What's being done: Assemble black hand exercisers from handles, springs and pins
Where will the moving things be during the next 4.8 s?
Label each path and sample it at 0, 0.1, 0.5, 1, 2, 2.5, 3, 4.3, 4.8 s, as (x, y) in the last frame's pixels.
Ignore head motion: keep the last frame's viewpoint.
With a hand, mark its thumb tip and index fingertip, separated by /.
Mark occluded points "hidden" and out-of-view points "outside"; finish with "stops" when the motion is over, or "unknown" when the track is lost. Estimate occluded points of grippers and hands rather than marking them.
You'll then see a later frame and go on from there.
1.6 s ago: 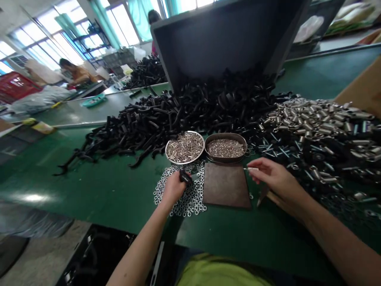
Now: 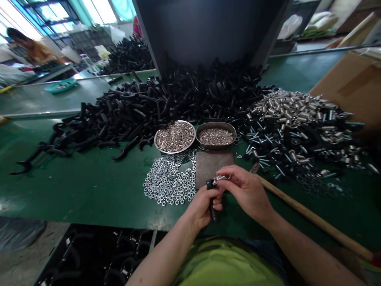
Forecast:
black straight handle: (212, 200) (213, 199) (220, 205) (209, 192) (207, 192) (211, 195) (204, 190) (212, 178) (211, 179)
steel coil spring: (222, 178) (222, 181) (225, 185) (217, 172) (210, 170) (203, 169) (199, 168) hidden hidden
left hand: (225, 191)/(218, 189) (228, 192)/(220, 190) (238, 202)/(228, 201) (217, 175)/(221, 183) (201, 168)/(216, 181) (205, 174)/(210, 179) (204, 175)/(205, 181) (218, 188)/(210, 172) (217, 188)/(210, 172)
right hand: (220, 181)/(216, 177) (221, 182)/(215, 180) (225, 176)/(222, 177) (241, 144)/(240, 146) (247, 159)/(239, 158) (222, 179)/(217, 175) (216, 178)/(209, 173) (183, 137)/(183, 140) (211, 161)/(209, 166)

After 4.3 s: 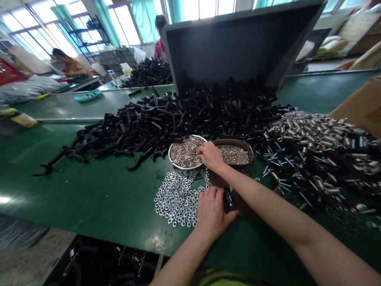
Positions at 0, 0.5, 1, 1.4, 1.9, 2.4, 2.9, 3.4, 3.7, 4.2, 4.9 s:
wooden-handled hammer: (304, 223) (304, 223) (304, 223) (304, 223) (304, 223) (304, 223) (304, 223) (320, 235) (331, 243) (311, 243) (343, 257)
black straight handle: (229, 201) (227, 201) (227, 202) (229, 202) (227, 200) (221, 205) (224, 207) (229, 203) (229, 199) (228, 201) (228, 196)
steel coil spring: hidden hidden hidden (234, 189) (233, 188) (221, 181) (230, 186) (239, 192) (239, 190) (239, 188) (239, 186)
adjusting screw with black knob: hidden hidden hidden hidden hidden (215, 188) (222, 193) (229, 198) (232, 201) (233, 199) (233, 196)
left hand: (236, 214)/(226, 193) (234, 214)/(226, 194) (233, 212)/(224, 193) (234, 214)/(231, 190) (237, 210)/(228, 187) (211, 184)/(220, 189) (229, 196)/(231, 189) (236, 214)/(233, 191) (235, 213)/(228, 193) (236, 213)/(228, 193) (242, 207)/(226, 189)
right hand: (198, 153)/(198, 156) (228, 183)/(225, 187) (226, 190)/(224, 191) (230, 161)/(227, 160) (234, 155)/(232, 154) (235, 185)/(238, 185) (234, 195)/(231, 188) (255, 199)/(248, 194) (301, 226)/(302, 218) (274, 213)/(257, 192) (281, 214)/(276, 197)

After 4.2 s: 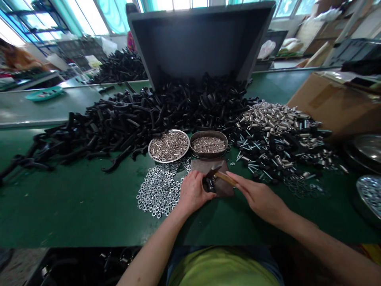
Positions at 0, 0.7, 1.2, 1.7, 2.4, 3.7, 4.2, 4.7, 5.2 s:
wooden-handled hammer: (256, 197) (280, 204) (266, 198) stops
black straight handle: (208, 185) (206, 180) (226, 199) (226, 199) (226, 211) (219, 216) (213, 200) stops
black hooked handle: (118, 160) (118, 160) (115, 161) (104, 153) (202, 188) (200, 198) (196, 194) stops
steel coil spring: (216, 172) (215, 169) hidden hidden (224, 173) (213, 186) (207, 177) stops
adjusting screw with black knob: (211, 182) (210, 178) (232, 186) (233, 187) (239, 191) hidden (218, 186) stops
left hand: (214, 194)/(207, 178) (218, 187)/(204, 174) (135, 152)/(132, 149) (100, 156)/(110, 150) (224, 201)/(211, 179) (215, 207)/(204, 178) (182, 157)/(181, 153) (170, 151)/(170, 150) (172, 151)/(172, 149)
right hand: (241, 186)/(228, 171) (249, 187)/(245, 175) (224, 183)/(221, 180) (225, 184)/(220, 183) (228, 185)/(221, 184) (207, 191)/(211, 192) (197, 159)/(199, 162) (176, 147)/(176, 148) (209, 165)/(206, 166)

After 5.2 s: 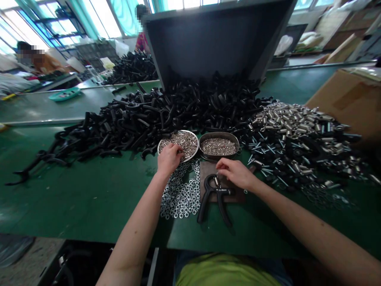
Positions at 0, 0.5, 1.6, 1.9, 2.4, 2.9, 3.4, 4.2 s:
wooden-handled hammer: (252, 170) (252, 170) (274, 192) (274, 202) (283, 209) (280, 217) (317, 215) (266, 185)
black straight handle: (223, 207) (223, 207) (223, 207) (224, 208) (224, 209) (223, 208) (213, 188) (210, 193)
black hooked handle: (205, 199) (205, 199) (206, 198) (206, 198) (208, 189) (206, 194) (211, 201) (228, 201)
steel coil spring: (217, 181) (217, 181) (217, 181) (218, 182) (217, 183) hidden hidden (224, 178)
adjusting screw with black knob: (229, 191) (229, 191) (229, 191) (229, 192) (228, 192) (223, 181) (218, 170) (212, 180)
left hand: (181, 153)/(181, 151) (181, 148)/(178, 150) (206, 185)/(209, 185) (213, 187)/(211, 190) (218, 189)/(214, 190) (215, 200)/(209, 186) (216, 193)/(217, 185) (216, 163)/(218, 160)
right hand: (219, 169)/(216, 170) (214, 176)/(209, 177) (257, 184)/(248, 171) (248, 187)/(240, 174) (257, 195)/(248, 180) (251, 205)/(238, 190) (265, 187)/(259, 180) (226, 148)/(223, 149)

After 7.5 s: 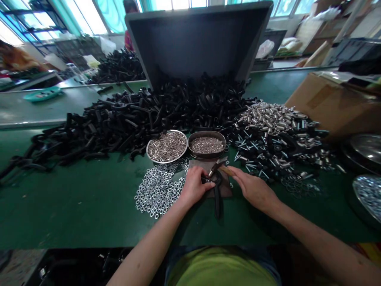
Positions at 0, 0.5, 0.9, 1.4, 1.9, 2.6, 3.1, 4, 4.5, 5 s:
wooden-handled hammer: (259, 193) (261, 201) (277, 203) (287, 197) (293, 206) stops
black straight handle: (204, 183) (202, 186) (190, 183) (93, 197) (87, 205) stops
black hooked handle: (217, 195) (217, 195) (202, 192) (106, 191) (104, 196) stops
black straight handle: hidden hidden hidden hidden (203, 125) (155, 170) (181, 184) (194, 207) (208, 208) (213, 205)
steel coil spring: hidden hidden (199, 172) (97, 182) stops
steel coil spring: hidden hidden hidden hidden hidden (241, 157) (220, 182) (214, 192) (217, 186) (219, 188)
adjusting screw with black knob: hidden (199, 179) (189, 176) (137, 185) (85, 194) stops
left hand: (212, 185)/(207, 177) (204, 192)/(202, 190) (189, 186)/(186, 186) (105, 177)/(103, 177) (201, 129)/(207, 129) (169, 165)/(170, 162) (173, 184)/(179, 182) (210, 202)/(211, 199) (222, 197)/(216, 196) (226, 204)/(219, 203)
right hand: (235, 178)/(228, 169) (240, 189)/(230, 177) (247, 189)/(241, 177) (261, 194)/(261, 185) (256, 176)/(250, 172) (241, 159)/(241, 159) (222, 180)/(219, 178) (213, 190)/(214, 186) (215, 188)/(214, 184) (223, 161)/(220, 162)

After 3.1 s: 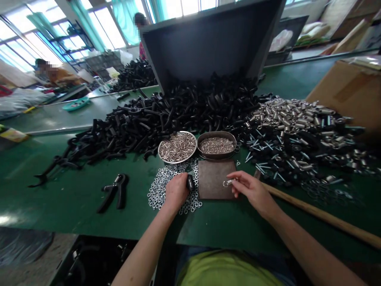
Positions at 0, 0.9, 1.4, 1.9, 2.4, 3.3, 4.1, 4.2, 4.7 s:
black straight handle: (190, 184) (201, 206) (216, 208) (221, 205) (212, 201) (213, 204) (211, 200) (210, 200) (206, 194)
steel coil spring: (229, 183) (223, 193) (225, 186) (228, 189) (215, 179) (216, 181) (205, 175) (204, 176) (201, 175)
left hand: (183, 183)/(188, 181) (218, 202)/(219, 200) (231, 198)/(224, 196) (235, 205)/(228, 204) (213, 180)/(222, 193) (213, 180)/(223, 194) (210, 182)/(211, 188) (209, 182)/(209, 187) (206, 181)/(207, 186)
right hand: (231, 181)/(228, 179) (221, 190)/(222, 187) (223, 188)/(222, 185) (233, 161)/(230, 162) (235, 157)/(234, 154) (260, 153)/(264, 150) (220, 190)/(217, 189) (218, 185)/(221, 192) (217, 189)/(212, 181)

